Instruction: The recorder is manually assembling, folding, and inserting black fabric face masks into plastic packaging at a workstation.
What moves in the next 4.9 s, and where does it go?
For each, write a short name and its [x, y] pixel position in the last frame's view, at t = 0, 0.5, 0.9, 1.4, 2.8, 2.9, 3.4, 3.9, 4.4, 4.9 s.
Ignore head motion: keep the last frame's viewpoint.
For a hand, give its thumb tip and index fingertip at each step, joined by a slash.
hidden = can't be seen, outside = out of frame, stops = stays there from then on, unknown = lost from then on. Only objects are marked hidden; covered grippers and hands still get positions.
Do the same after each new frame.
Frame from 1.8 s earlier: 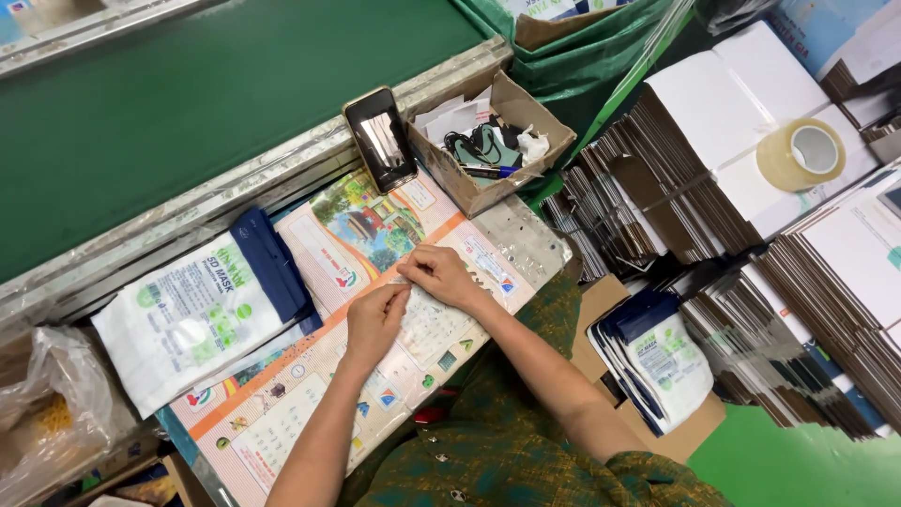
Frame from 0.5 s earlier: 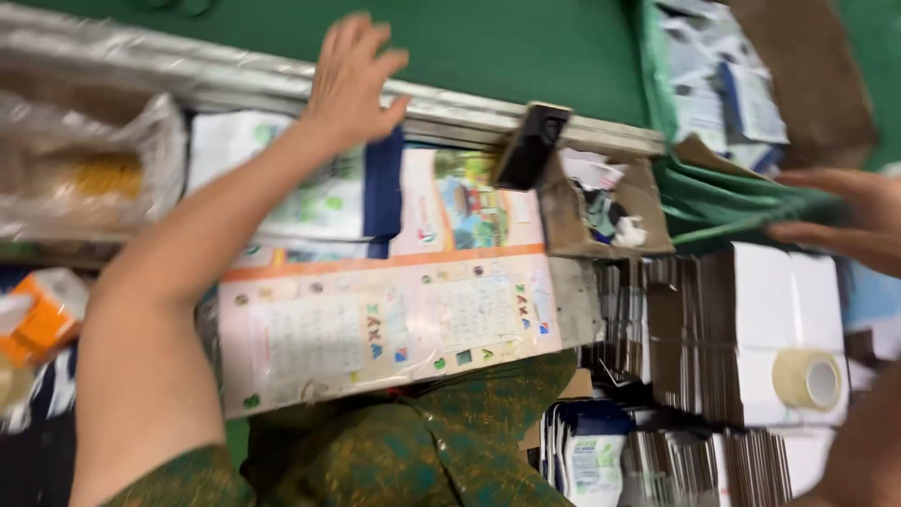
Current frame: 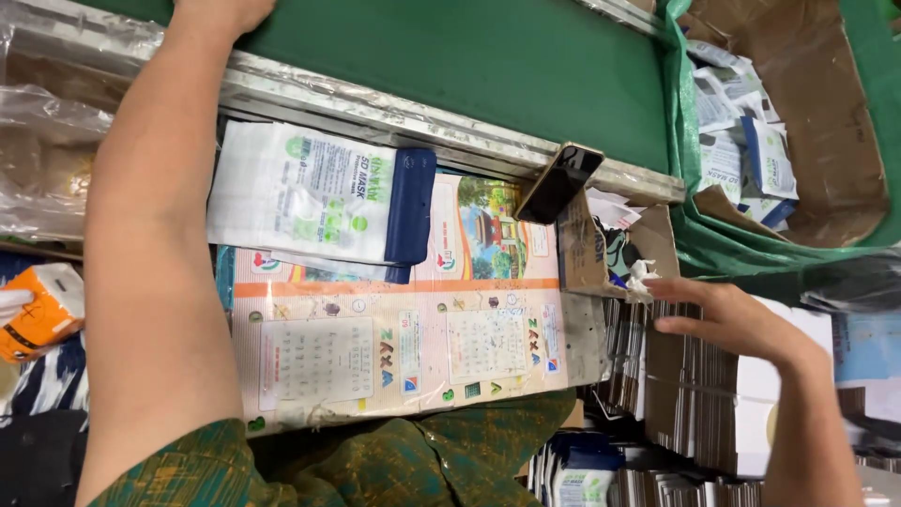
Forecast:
stack of black face masks: hidden [371, 38] [514, 279] [622, 410] [479, 326] [470, 321] [472, 321] [471, 331] [479, 288] [468, 271]
white and blue mask pouch: [324, 194] [324, 194] [324, 194] [324, 194] [324, 194] [324, 194] [324, 194] [324, 194] [277, 179] [392, 233]

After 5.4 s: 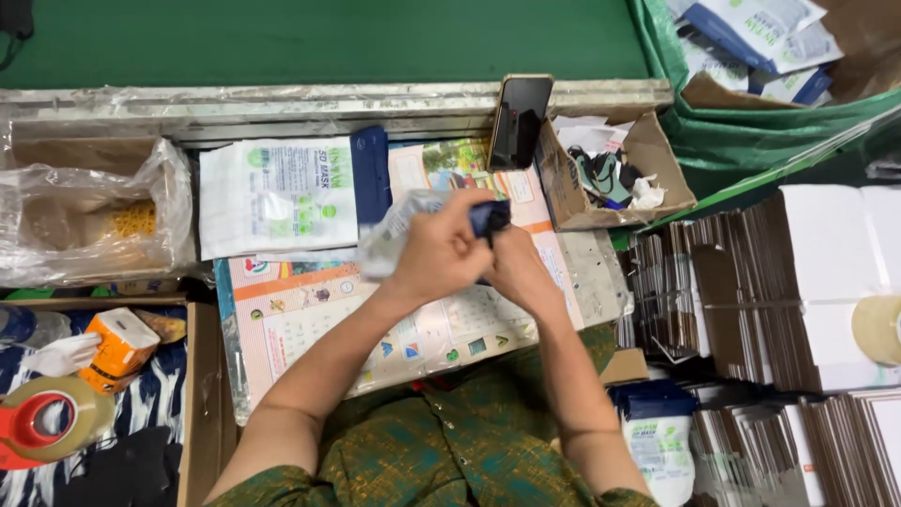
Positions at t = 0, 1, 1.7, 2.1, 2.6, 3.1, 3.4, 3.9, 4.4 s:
white and blue mask pouch: [420, 230] [499, 261] [501, 189] [586, 118] [714, 10] stops
stack of black face masks: [14, 17] hidden hidden hidden hidden hidden hidden hidden [231, 11]
left hand: [484, 236]/[480, 193] [507, 257]/[502, 245] [482, 219]/[460, 118] [429, 173]/[402, 102] [337, 55]/[317, 8] [301, 34]/outside [301, 40]/outside unknown
right hand: [478, 249]/[482, 230] [519, 255]/[525, 248] [582, 197]/[577, 201] [592, 129]/[572, 131] [468, 211]/[478, 217] [471, 213]/[480, 219] [474, 218]/[480, 221] [487, 222]/[490, 228] [496, 207]/[497, 217]

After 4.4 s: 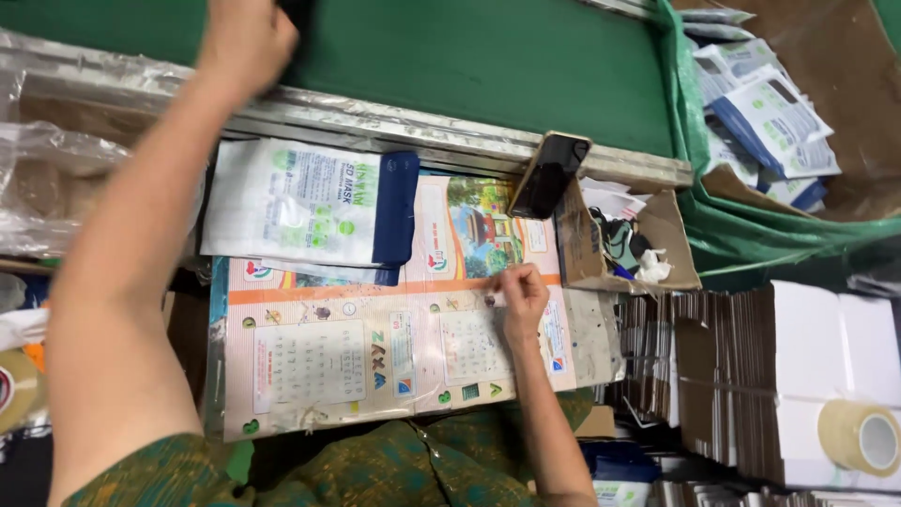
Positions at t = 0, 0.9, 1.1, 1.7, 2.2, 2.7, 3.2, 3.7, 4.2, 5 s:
stack of black face masks: [293, 25] [556, 266] [492, 276] [486, 326] [479, 340] [486, 362] [513, 295] [503, 293] [510, 275] [540, 294]
white and blue mask pouch: [310, 203] [310, 203] [310, 203] [310, 203] [310, 203] [310, 203] [310, 203] [321, 207] [428, 248] [468, 286]
left hand: [289, 32]/[292, 17] [480, 330]/[481, 257] [487, 309]/[483, 284] [476, 368]/[472, 283] [478, 349]/[487, 282] [464, 352]/[498, 326] [392, 188]/[373, 185] [391, 188]/[383, 188] [453, 248]/[457, 244] [502, 284]/[513, 234]
right hand: [510, 273]/[509, 282] [570, 287]/[599, 267] [506, 300]/[553, 274] [483, 345]/[497, 319] [474, 343]/[494, 299] [461, 343]/[480, 293] [495, 310]/[515, 288] [483, 310]/[501, 288] [484, 286]/[501, 265] [515, 299]/[535, 284]

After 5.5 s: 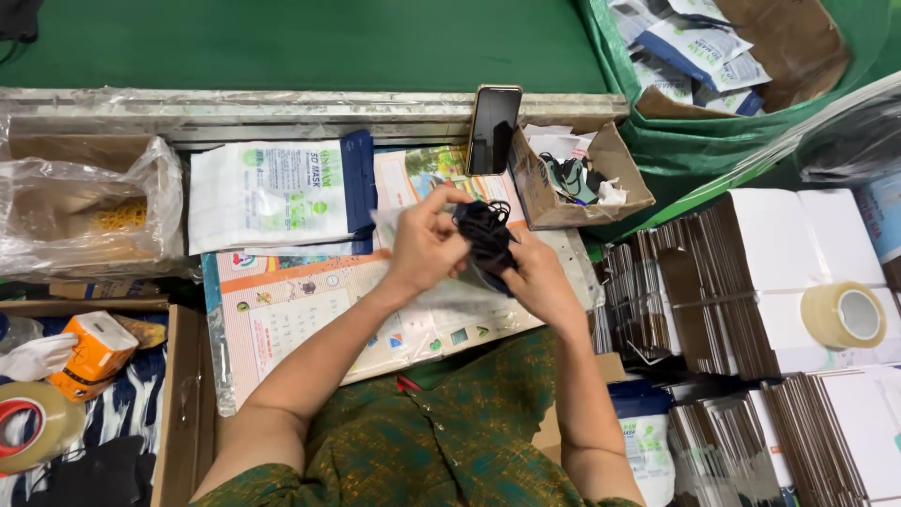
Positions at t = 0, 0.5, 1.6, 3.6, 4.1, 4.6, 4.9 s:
white and blue mask pouch: [443, 251] [476, 222] [493, 248] hidden hidden hidden hidden
stack of black face masks: [17, 20] [17, 20] [17, 20] hidden hidden hidden [439, 155]
left hand: [468, 240]/[476, 211] [487, 253]/[491, 181] [477, 233]/[483, 230] [279, 44]/[272, 25] unknown
right hand: [494, 268]/[489, 250] [491, 247]/[492, 231] [517, 260]/[526, 258] [499, 219]/[491, 226] [511, 222]/[505, 232] [516, 216]/[513, 221] [542, 155]/[523, 127]

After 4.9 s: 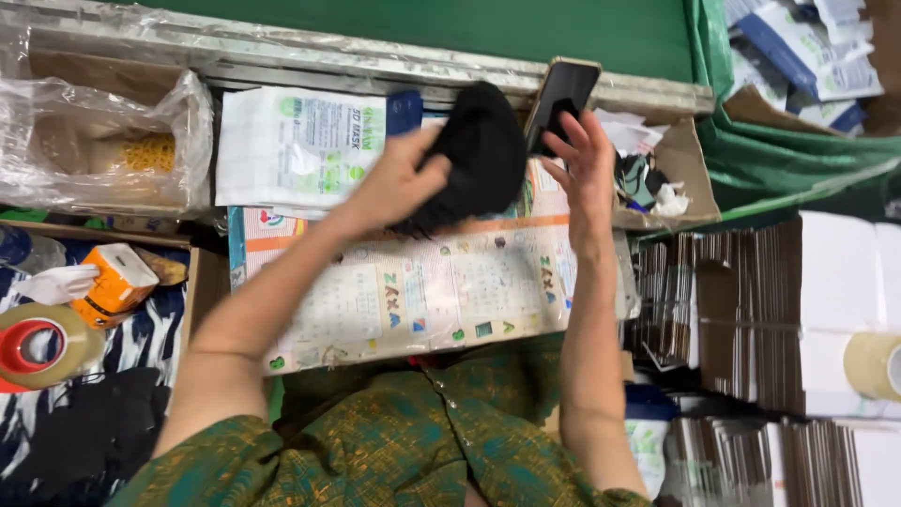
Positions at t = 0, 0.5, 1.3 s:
stack of black face masks: [469, 158] [594, 237] [481, 269]
left hand: [443, 159]/[453, 135] [440, 212]/[441, 180] [478, 275]/[473, 214]
right hand: [586, 173]/[571, 134] [612, 230]/[623, 205] [484, 281]/[495, 256]

